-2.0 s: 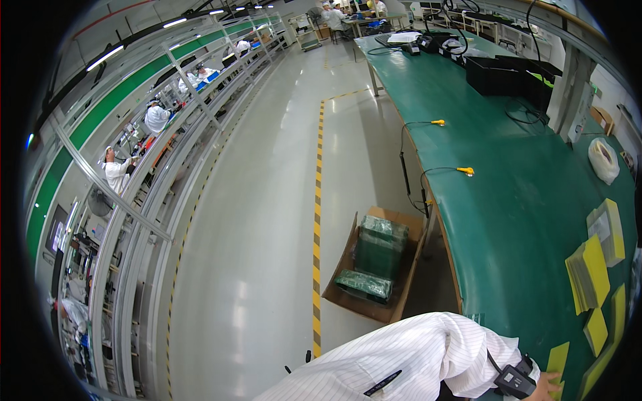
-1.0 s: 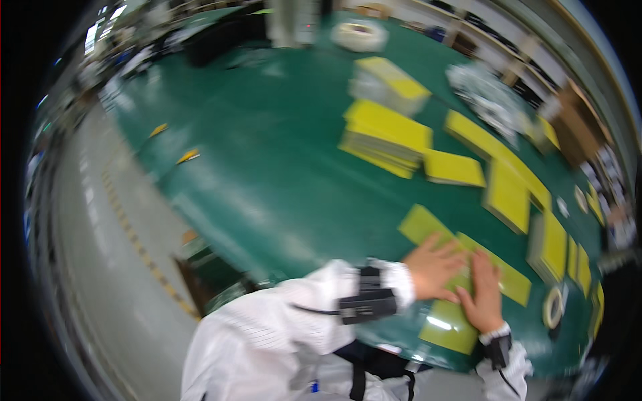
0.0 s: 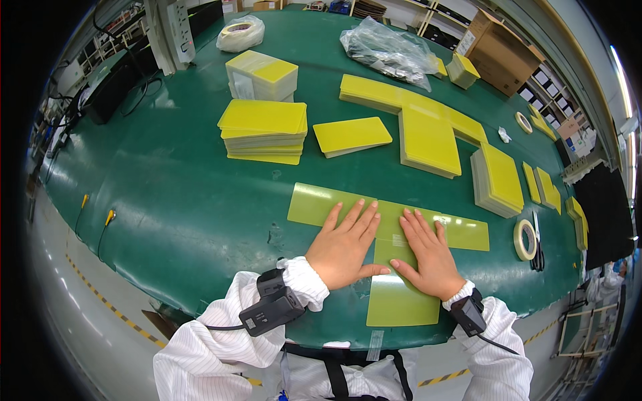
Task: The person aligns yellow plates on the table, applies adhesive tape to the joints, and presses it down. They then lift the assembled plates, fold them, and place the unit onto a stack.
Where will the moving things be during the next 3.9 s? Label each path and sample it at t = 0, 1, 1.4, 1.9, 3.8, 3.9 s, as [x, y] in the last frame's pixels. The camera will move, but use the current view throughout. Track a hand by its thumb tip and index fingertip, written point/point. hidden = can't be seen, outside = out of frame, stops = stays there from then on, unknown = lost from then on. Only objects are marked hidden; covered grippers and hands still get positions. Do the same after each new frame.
left hand: [386, 271]/[374, 215] [373, 265]/[368, 223] [368, 270]/[366, 225] [372, 281]/[368, 225] [377, 286]/[376, 232] [378, 287]/[377, 233]
right hand: [392, 264]/[404, 220] [389, 266]/[402, 222] [378, 265]/[387, 221] [377, 266]/[388, 221] unknown

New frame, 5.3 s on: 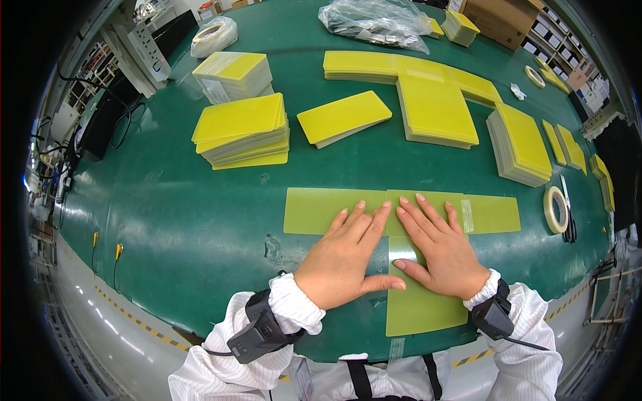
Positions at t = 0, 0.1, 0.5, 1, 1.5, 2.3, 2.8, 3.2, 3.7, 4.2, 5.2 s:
left hand: [398, 290]/[383, 206] [397, 288]/[386, 206] [395, 287]/[387, 224] [403, 286]/[391, 225] [402, 285]/[390, 225] [397, 286]/[389, 227] [389, 287]/[383, 218] [382, 287]/[375, 217] [393, 287]/[385, 215] [397, 302]/[386, 213] unknown

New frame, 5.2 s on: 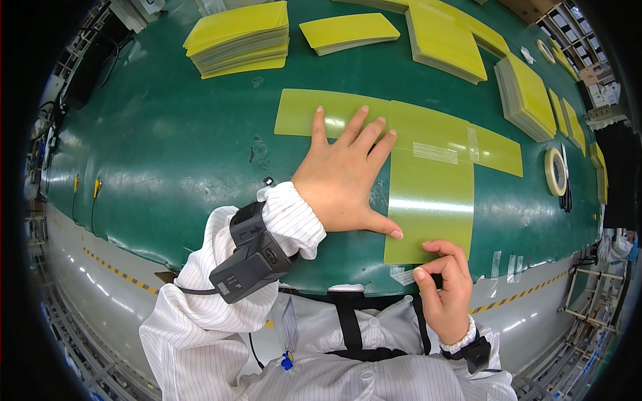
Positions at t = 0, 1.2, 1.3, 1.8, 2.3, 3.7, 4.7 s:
small yellow rectangular plate: hidden [333, 117] [334, 116] [338, 119] [338, 120] [349, 119] [351, 119]
strip of clear adhesive tape: [404, 276] [489, 232] [470, 172] [403, 110] [409, 104] [398, 110] [388, 122]
right hand: [416, 272]/[425, 269] [503, 219]/[495, 222] [478, 166]/[477, 167] [422, 104]/[418, 103] [425, 105]/[421, 103] [415, 113]/[414, 103] [406, 129]/[404, 121]

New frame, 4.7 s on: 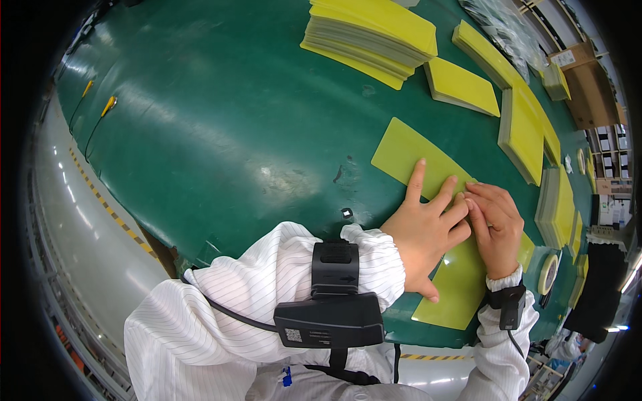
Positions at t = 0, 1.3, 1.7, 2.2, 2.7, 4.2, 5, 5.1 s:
small yellow rectangular plate: [422, 167] [414, 166] [412, 166] stops
left hand: [430, 287]/[455, 222] [422, 292]/[444, 225] [420, 294]/[444, 222] [418, 296]/[441, 222] [418, 296]/[444, 220] [420, 292]/[453, 221] [420, 293]/[454, 221] [418, 291]/[448, 224]
right hand: [468, 203]/[470, 195] [466, 228]/[467, 196] [464, 227]/[468, 199] [456, 228]/[457, 200] [455, 225]/[460, 201] [473, 210]/[473, 198] [459, 196]/[470, 183] [459, 192]/[470, 180]

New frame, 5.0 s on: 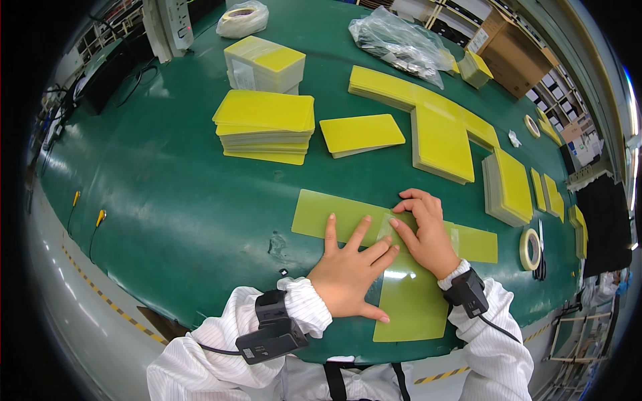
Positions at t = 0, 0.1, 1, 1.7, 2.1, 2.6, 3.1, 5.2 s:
small yellow rectangular plate: [339, 219] [338, 219] [341, 215] [356, 211] [399, 207] [419, 210] [382, 205] [341, 219]
strip of clear adhesive tape: [385, 228] [384, 229] [405, 231] [405, 231] [405, 231] [400, 229] [396, 228] [383, 228]
left hand: [386, 317]/[394, 248] [384, 316]/[392, 252] [380, 285]/[372, 246] [301, 183]/[308, 173] [351, 230]/[371, 213] [373, 242]/[383, 229] [356, 219]/[372, 221] [366, 256]/[378, 234]
right hand: [395, 225]/[400, 211] [394, 221]/[400, 208] [397, 212]/[396, 205] [398, 216]/[395, 210] [399, 212]/[397, 206] [397, 215]/[397, 208] [389, 220]/[395, 208] [496, 203]/[487, 193]

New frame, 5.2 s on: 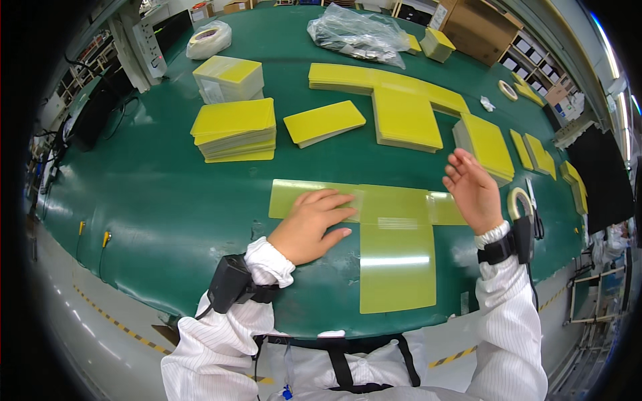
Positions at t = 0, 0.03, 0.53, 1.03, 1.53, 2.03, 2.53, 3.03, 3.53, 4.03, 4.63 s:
small yellow rectangular plate: [315, 200] [315, 200] [334, 210] [313, 211] [311, 220] [294, 215] [297, 205] [305, 213] [311, 205] [310, 196] [328, 197]
taped yellow plate assembly: [397, 237] [397, 237] [401, 240] [396, 239] [399, 248] [397, 235] [403, 235] [406, 245] [406, 246] [412, 239] [434, 246]
strip of clear adhesive tape: [356, 204] [356, 204] [356, 210] [341, 207] [337, 223] [322, 221] [321, 204] [338, 208] [324, 205] [316, 196] [341, 198]
left hand: [344, 233]/[353, 210] [344, 232]/[353, 209] [330, 237]/[315, 193] [303, 205]/[293, 190] [309, 216]/[298, 200] [291, 210]/[280, 200] [284, 195]/[267, 185] [300, 200]/[288, 190] [293, 190]/[280, 183] [282, 180]/[278, 170] [290, 182]/[284, 169]
right hand: [468, 162]/[456, 154] [476, 164]/[465, 156] [464, 262]/[458, 250] [421, 252]/[429, 235] [427, 228]/[419, 220] [412, 211]/[399, 213] [427, 203]/[404, 198] [443, 224]/[411, 218] [458, 231]/[419, 231] [475, 224]/[426, 222] [503, 234]/[457, 228]

